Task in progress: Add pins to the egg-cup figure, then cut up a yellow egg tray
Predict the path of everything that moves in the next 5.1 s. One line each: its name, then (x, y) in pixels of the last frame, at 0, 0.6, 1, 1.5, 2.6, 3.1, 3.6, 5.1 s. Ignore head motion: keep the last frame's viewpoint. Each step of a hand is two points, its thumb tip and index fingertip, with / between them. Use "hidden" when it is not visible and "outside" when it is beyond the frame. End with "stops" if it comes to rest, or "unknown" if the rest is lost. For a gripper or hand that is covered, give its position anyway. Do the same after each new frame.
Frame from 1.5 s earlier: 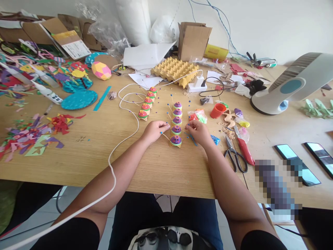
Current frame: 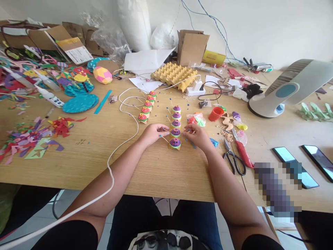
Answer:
right hand: (182, 133)/(184, 129) (200, 130)/(197, 122) (199, 129)/(197, 123) (197, 130)/(195, 124) (197, 129)/(194, 124) (191, 131)/(189, 125) (184, 135)/(184, 126) (178, 137)/(176, 130)

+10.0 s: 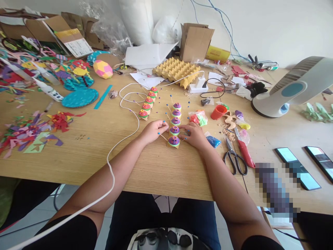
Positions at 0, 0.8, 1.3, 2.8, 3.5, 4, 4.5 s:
blue-headed pin: (166, 125) (166, 128) (165, 128) (166, 128) (164, 107) stops
left hand: (170, 127)/(168, 130) (169, 133)/(167, 127) (169, 131)/(166, 126) (169, 131)/(167, 126) (163, 130)/(163, 124) (141, 112)/(139, 107) (132, 111)/(121, 103)
right hand: (179, 135)/(178, 127) (179, 136)/(178, 128) (180, 135)/(179, 127) (181, 135)/(180, 127) (199, 129)/(198, 123) (180, 149)/(182, 139) (176, 143)/(179, 135)

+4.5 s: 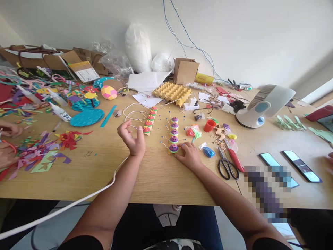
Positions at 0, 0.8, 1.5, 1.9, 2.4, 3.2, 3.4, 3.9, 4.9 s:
purple egg-cup figure: (174, 135) (172, 126) (171, 122) stops
left hand: (139, 129)/(130, 122) (140, 129)/(132, 122) (140, 129)/(132, 122) (140, 129)/(132, 122) (142, 129)/(135, 123) (169, 143)/(170, 138) (184, 162)/(185, 159) (207, 191)/(196, 185) unknown
right hand: (175, 154)/(177, 147) (172, 142)/(174, 137) (171, 137)/(173, 132) (170, 136)/(173, 130) (165, 163)/(165, 160) (173, 153)/(181, 163) (187, 145)/(182, 156) (210, 128)/(204, 133) (169, 99)/(171, 96)

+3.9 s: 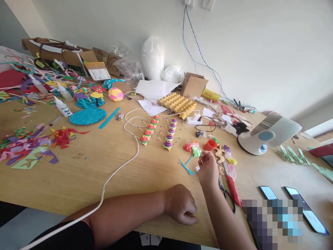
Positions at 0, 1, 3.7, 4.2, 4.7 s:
right hand: (209, 151)/(202, 155) (173, 110)/(176, 107) (181, 109)/(183, 106) unknown

